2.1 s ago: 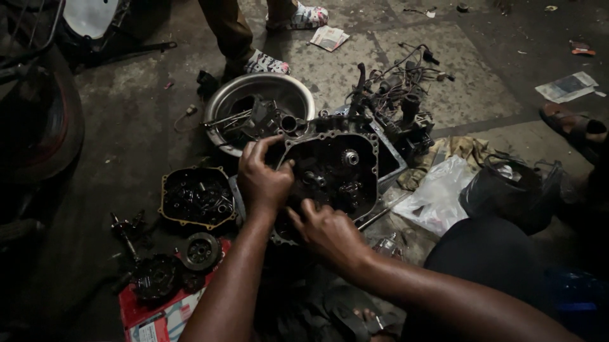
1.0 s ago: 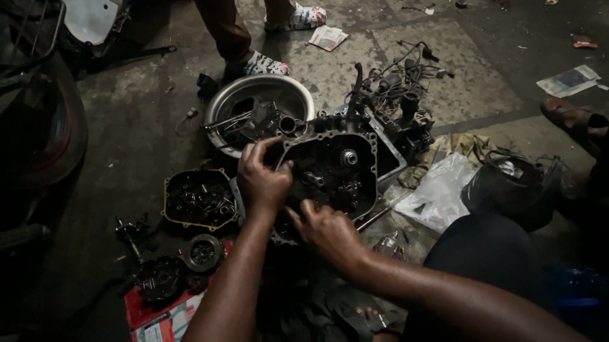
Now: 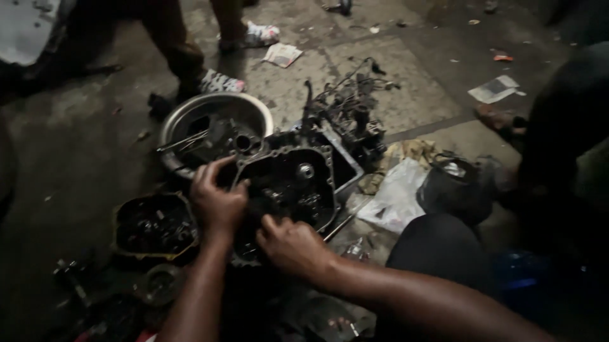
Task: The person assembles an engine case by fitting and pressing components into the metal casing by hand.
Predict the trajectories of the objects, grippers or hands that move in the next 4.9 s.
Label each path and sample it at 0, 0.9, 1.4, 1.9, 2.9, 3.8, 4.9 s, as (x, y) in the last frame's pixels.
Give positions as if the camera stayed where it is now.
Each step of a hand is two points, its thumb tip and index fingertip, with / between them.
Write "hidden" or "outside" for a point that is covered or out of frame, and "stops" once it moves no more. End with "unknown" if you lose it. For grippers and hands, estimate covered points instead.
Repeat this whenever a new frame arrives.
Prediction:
right hand: (274, 243)/(267, 231) (327, 147)/(306, 135) (323, 147)/(304, 140) (308, 163)/(288, 153) (305, 174)/(289, 157) (283, 203)/(279, 184) (297, 204)/(293, 201)

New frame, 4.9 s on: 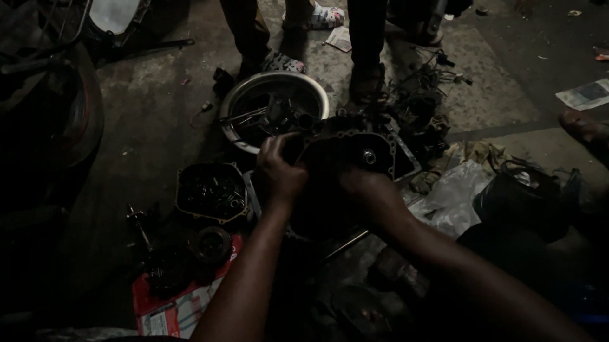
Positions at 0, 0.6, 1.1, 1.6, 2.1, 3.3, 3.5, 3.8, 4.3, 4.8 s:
bunch of metal sockets: hidden hidden (438, 64) (463, 134) (479, 179) (442, 235) (438, 233) (435, 226) hidden hidden
left hand: (302, 154)/(295, 137) (301, 143)/(291, 132) (314, 155)/(298, 146) (312, 161)/(302, 143) (291, 157)/(283, 142) (301, 158)/(292, 138) (300, 159)/(291, 139) (296, 160)/(288, 138) (305, 160)/(298, 137) (302, 162)/(297, 140)
right hand: (345, 191)/(341, 187) (343, 190)/(337, 180) (467, 63)/(418, 67) (474, 64)/(438, 55) (501, 166)/(481, 162) (443, 223)/(442, 217) (434, 221)/(429, 226) (435, 233)/(445, 229) (426, 225)/(429, 221) (428, 206)/(437, 208)

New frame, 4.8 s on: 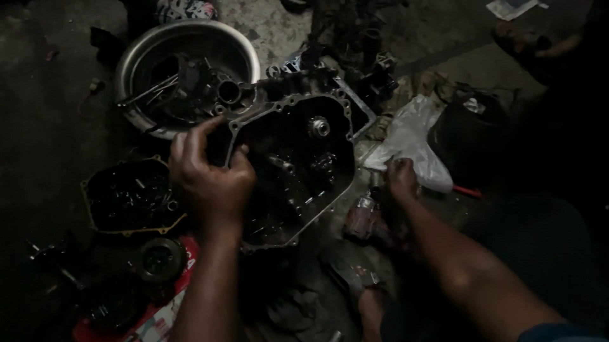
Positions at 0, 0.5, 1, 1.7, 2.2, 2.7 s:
right hand: (386, 164)/(394, 164) (381, 178)/(379, 171) (373, 175)/(372, 169) (363, 173)/(366, 174) (367, 176)/(371, 175) (368, 176)/(375, 179)

